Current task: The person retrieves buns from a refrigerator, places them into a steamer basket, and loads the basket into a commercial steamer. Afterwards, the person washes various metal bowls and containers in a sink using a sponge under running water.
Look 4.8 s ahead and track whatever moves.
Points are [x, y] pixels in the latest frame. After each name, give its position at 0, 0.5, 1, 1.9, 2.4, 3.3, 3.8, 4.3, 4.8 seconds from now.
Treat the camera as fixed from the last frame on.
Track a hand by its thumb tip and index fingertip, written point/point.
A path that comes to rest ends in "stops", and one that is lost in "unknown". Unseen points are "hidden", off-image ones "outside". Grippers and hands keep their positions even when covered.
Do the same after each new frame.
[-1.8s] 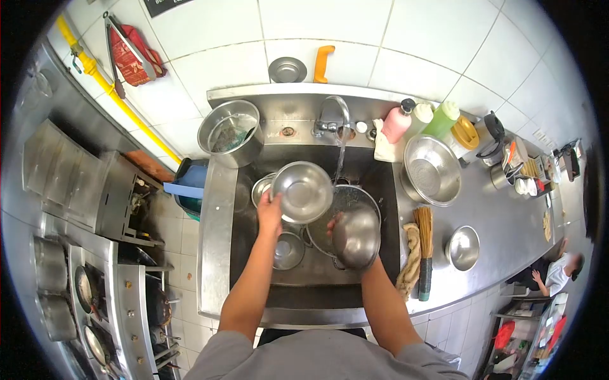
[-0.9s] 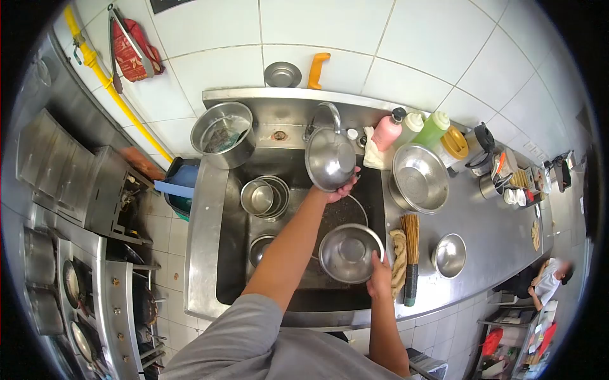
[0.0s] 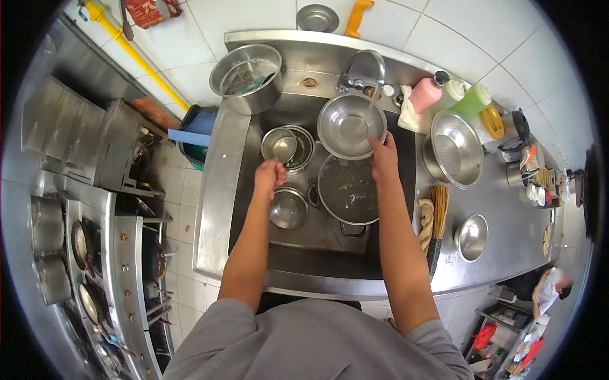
stack of steel bowls: [352, 129] [357, 137] [372, 128] [393, 251] [395, 254] [391, 184] [345, 169] [364, 137] [380, 189]
shallow steel bowl: [352, 126] [361, 137] hidden hidden hidden [391, 184] hidden hidden hidden
shallow steel bowl: [287, 208] [295, 202] [292, 192] [392, 113] [385, 126] [385, 133] [354, 169] [363, 132] hidden
shallow steel bowl: hidden hidden hidden [295, 227] [295, 227] [295, 227] [295, 227] [281, 223] [293, 216]
left hand: [276, 161]/[282, 165] [278, 204]/[272, 200] [274, 188]/[279, 178] [367, 115]/[363, 116] [328, 117]/[330, 112] [370, 132]/[370, 128] [315, 151]/[317, 142] [278, 211]/[272, 202] [280, 201]/[283, 198]
right hand: [372, 137]/[372, 131] [369, 137]/[366, 136] [369, 125]/[331, 130] [389, 235]/[383, 226] [401, 238]/[388, 231] [417, 191]/[413, 184] [367, 172]/[365, 167] [382, 150]/[383, 141] [390, 180]/[351, 174]

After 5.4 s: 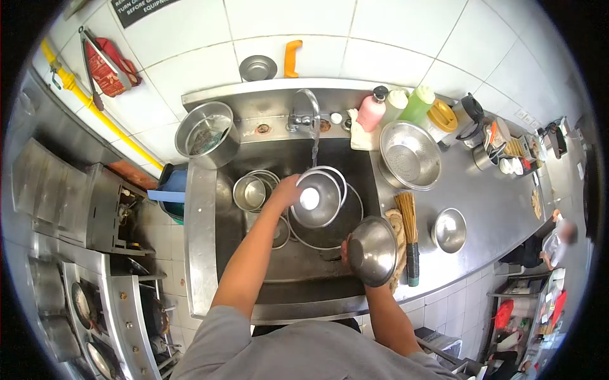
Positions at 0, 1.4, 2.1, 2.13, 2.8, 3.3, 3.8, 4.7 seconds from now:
stack of steel bowls: [372, 251] [388, 264] [353, 208] [352, 206] [317, 155] [336, 208] [353, 262] [351, 216]
shallow steel bowl: [314, 199] [329, 224] [329, 224] [329, 224] [329, 224] [326, 194] [321, 164] [324, 194]
shallow steel bowl: [324, 184] [321, 149] [326, 158] [326, 160] [317, 152] hidden hidden [351, 215]
left hand: [298, 186]/[301, 178] [319, 144]/[347, 158] [305, 148]/[308, 148] [305, 151]/[308, 150] [305, 191]/[303, 184] [311, 199]/[309, 191] [297, 166]/[294, 156] [329, 181]/[329, 174]
right hand: [381, 238]/[353, 238] [382, 252]/[366, 257] [374, 211]/[375, 200] [374, 207]/[374, 197] [334, 165]/[337, 154] [335, 203]/[311, 204] [344, 248]/[341, 247] [375, 216]/[369, 210]

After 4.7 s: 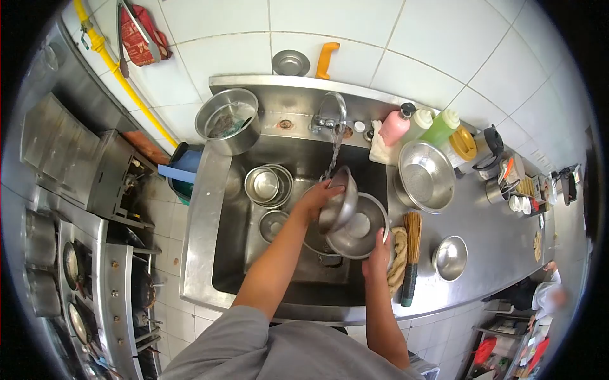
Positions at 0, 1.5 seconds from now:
stack of steel bowls: [359, 226] [338, 264]
shallow steel bowl: [338, 200] [339, 261]
small steel bowl: [275, 226] [277, 208]
left hand: [343, 188]/[344, 181] [257, 204]/[254, 203]
right hand: [382, 230]/[377, 224] [360, 259]/[358, 254]

